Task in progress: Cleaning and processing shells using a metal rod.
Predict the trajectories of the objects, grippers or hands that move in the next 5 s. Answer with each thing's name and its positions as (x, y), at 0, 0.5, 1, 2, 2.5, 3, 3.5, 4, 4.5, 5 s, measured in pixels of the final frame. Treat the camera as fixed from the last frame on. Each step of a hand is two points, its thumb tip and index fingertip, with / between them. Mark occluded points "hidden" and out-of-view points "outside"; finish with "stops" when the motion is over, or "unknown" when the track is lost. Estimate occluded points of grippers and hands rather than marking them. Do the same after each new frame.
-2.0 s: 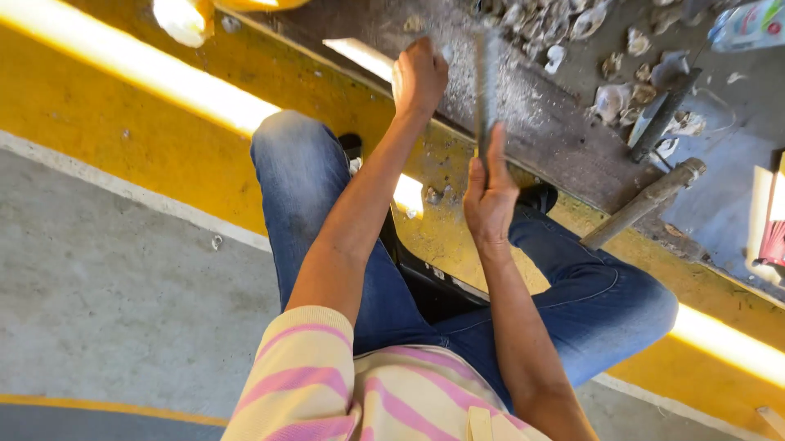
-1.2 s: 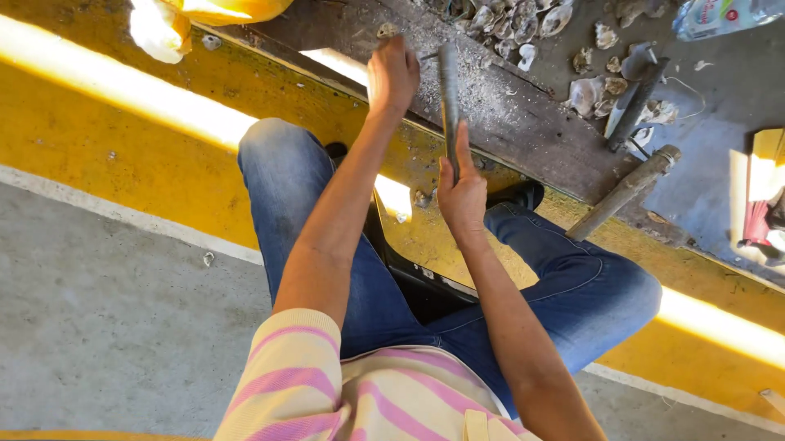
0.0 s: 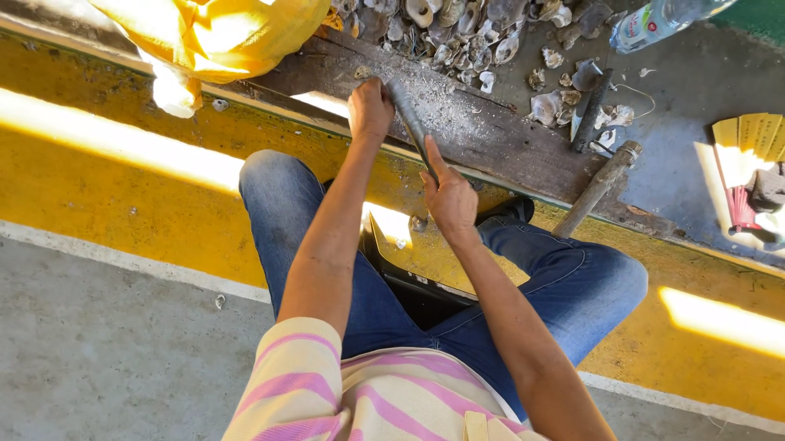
metal rod with spike: (421, 141) (472, 127) (546, 132) (695, 77) (647, 78) (459, 118) (444, 113) (438, 143) stops
small pale oyster shell: (386, 91) (414, 51) hidden hidden hidden hidden hidden hidden hidden hidden
left hand: (384, 91)/(381, 93) (424, 49)/(417, 63) outside/(352, 5) (481, 37)/(489, 27) (479, 29)/(485, 19) (406, 81)/(404, 85) (403, 76)/(400, 80) (401, 80)/(397, 85) (394, 82)/(392, 82) (387, 86)/(386, 83)
right hand: (426, 171)/(441, 134) (466, 164)/(494, 125) (526, 150)/(563, 112) (650, 102)/(703, 89) (607, 114)/(651, 95) (456, 149)/(472, 118) (442, 145)/(456, 115) (433, 147)/(448, 120) (439, 156)/(452, 126) (438, 157)/(451, 129)

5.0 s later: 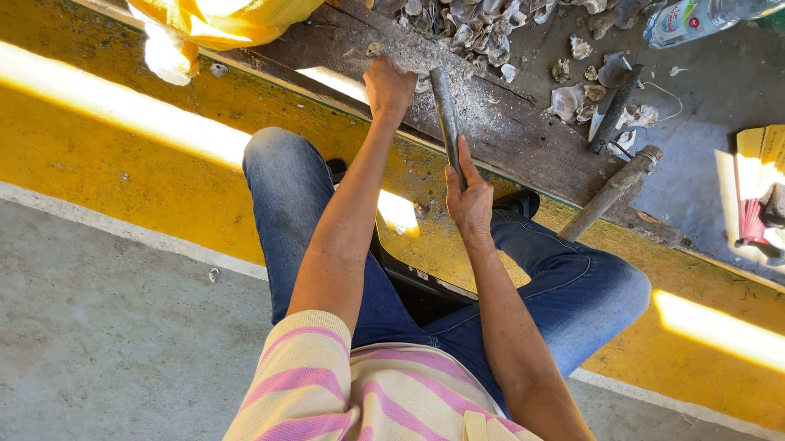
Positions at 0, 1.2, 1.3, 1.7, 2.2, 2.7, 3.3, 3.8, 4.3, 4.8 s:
metal rod with spike: (453, 147) (578, 145) (579, 141) (561, 143) (461, 139) (475, 125) (453, 157) (479, 121) (549, 119) (600, 118)
small round oyster shell: hidden hidden hidden (451, 40) (415, 74) (415, 74) (417, 77) (434, 33) (442, 12) hidden
left hand: (404, 83)/(404, 79) (454, 43)/(451, 42) (455, 39)/(455, 36) (446, 46)/(445, 42) (409, 78)/(406, 76) (407, 80)/(406, 79) (410, 81)/(410, 80) (426, 39)/(422, 43) (427, 17)/(424, 14) outside
right hand: (454, 167)/(471, 138) (563, 154)/(598, 134) (560, 154)/(595, 133) (542, 156)/(579, 129) (457, 166)/(474, 132) (461, 160)/(485, 127) (447, 163)/(464, 131) (466, 156)/(489, 120) (520, 148)/(557, 114) (573, 135)/(614, 108)

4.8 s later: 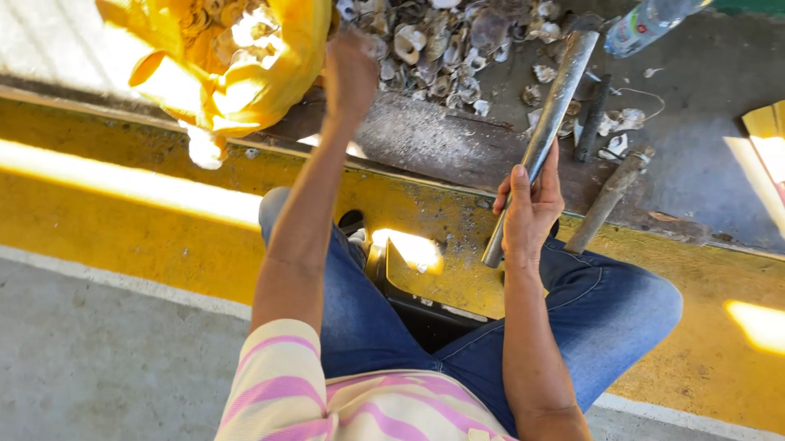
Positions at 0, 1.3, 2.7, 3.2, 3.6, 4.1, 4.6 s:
metal rod with spike: (540, 147) (542, 146) (416, 203) (414, 194) (427, 181) (418, 212) (429, 193)
left hand: (361, 56)/(359, 42) (425, 90)/(424, 88) (376, 144)/(369, 143) (376, 144)/(376, 143) (374, 144)/(376, 142) (392, 145)/(385, 149) (391, 138)/(391, 138)
right hand: (516, 166)/(552, 135) (520, 166)/(554, 140) (410, 214)/(422, 184) (413, 215)/(424, 184) (421, 218)/(434, 190) (413, 221)/(426, 188) (429, 217)/(438, 184)

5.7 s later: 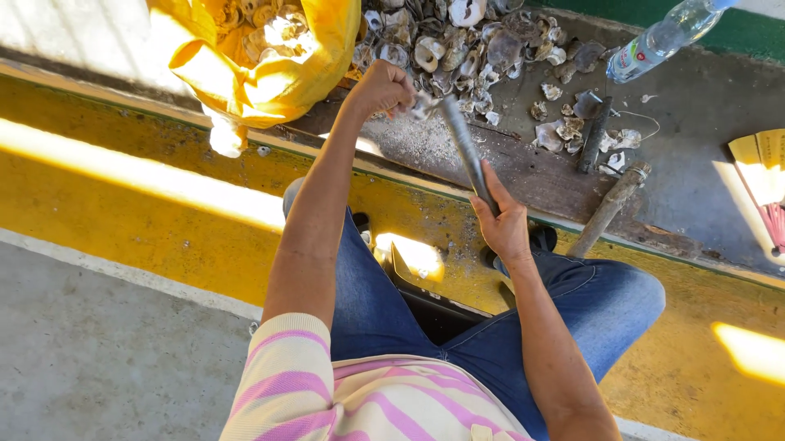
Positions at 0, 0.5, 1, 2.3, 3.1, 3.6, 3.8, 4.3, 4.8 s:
metal rod with spike: (476, 172) (509, 165) (539, 173) (536, 150) (534, 151) (470, 184) (447, 183) (436, 198) (435, 186)
gray-white oyster shell: (421, 104) (431, 105) (349, 57) hidden hidden hidden hidden hidden hidden
cream ridged oyster shell: hidden hidden hidden hidden (443, 80) (405, 138) (395, 142) (405, 145) (403, 141)
left hand: (411, 103)/(413, 100) (419, 105)/(424, 107) (336, 65)/(339, 67) (440, 79)/(440, 50) (448, 92)/(442, 83) (407, 145)/(407, 146) (394, 147)/(392, 136) (398, 142)/(384, 134) (394, 138)/(394, 138)
right hand: (468, 201)/(480, 165) (496, 185)/(516, 152) (528, 178)/(553, 153) (526, 156)/(547, 137) (524, 157)/(545, 137) (464, 200)/(483, 168) (442, 207)/(458, 173) (430, 209)/(444, 179) (431, 205)/(447, 176)

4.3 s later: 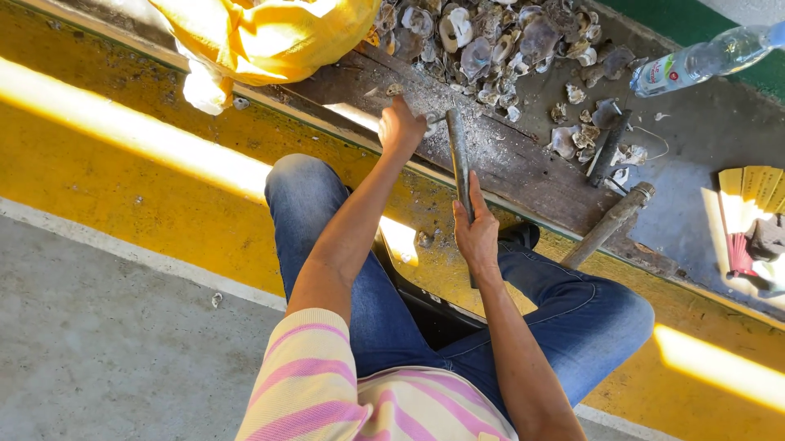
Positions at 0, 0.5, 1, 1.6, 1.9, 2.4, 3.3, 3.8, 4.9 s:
metal rod with spike: (464, 191) (468, 179) (484, 161) (461, 191) (466, 188) (476, 166) (459, 189) (460, 192) (457, 199)
left hand: (422, 119)/(406, 108) (418, 115)/(419, 115) (421, 113)/(416, 113) (426, 119)/(421, 114) (417, 116)/(417, 113) (417, 120)/(417, 117) (419, 119)/(414, 116) (426, 121)/(426, 114) (433, 130)/(432, 120)
right hand: (457, 202)/(475, 172) (460, 199)/(482, 170) (468, 195)/(490, 167) (454, 197)/(476, 167) (455, 202)/(475, 169) (462, 199)/(484, 169) (453, 199)/(471, 167) (450, 202)/(472, 174) (448, 205)/(471, 174)

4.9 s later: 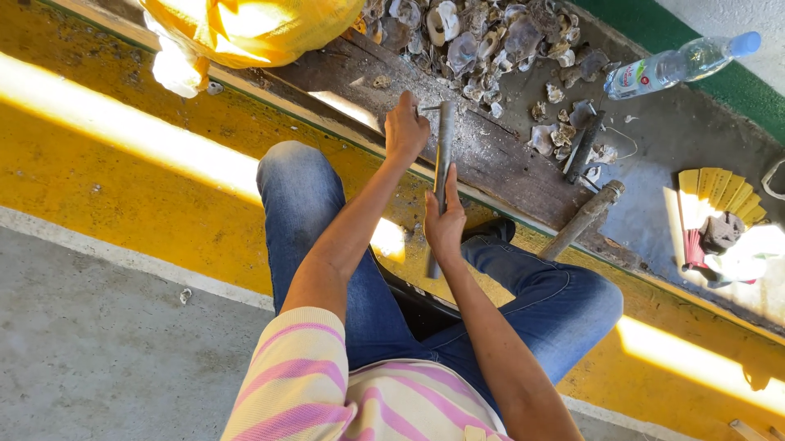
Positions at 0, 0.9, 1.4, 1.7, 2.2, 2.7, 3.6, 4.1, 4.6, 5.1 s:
metal rod with spike: (440, 186) (438, 185) (440, 191) (448, 167) (486, 164) (503, 162) (529, 148) (537, 138) (534, 147) (534, 147)
cream ridged oyster shell: (421, 111) (416, 105) (418, 107) (412, 95) (447, 83) (441, 62) hidden hidden hidden hidden
flat purple oyster shell: hidden hidden hidden hidden hidden hidden hidden hidden (484, 56) (485, 90)
left hand: (417, 118)/(416, 107) (414, 117)/(413, 105) (415, 116)/(413, 102) (411, 105)/(414, 95) (436, 92)/(440, 79) (435, 71)/(431, 61) (426, 25)/(429, 26) (445, 50)/(443, 29) (470, 43)/(471, 36) (438, 35)/(447, 24)
right hand: (431, 192)/(454, 162) (429, 189)/(454, 167) (435, 183)/(455, 165) (445, 193)/(463, 159) (472, 189)/(500, 156) (486, 180)/(517, 150) (514, 158)/(546, 137) stops

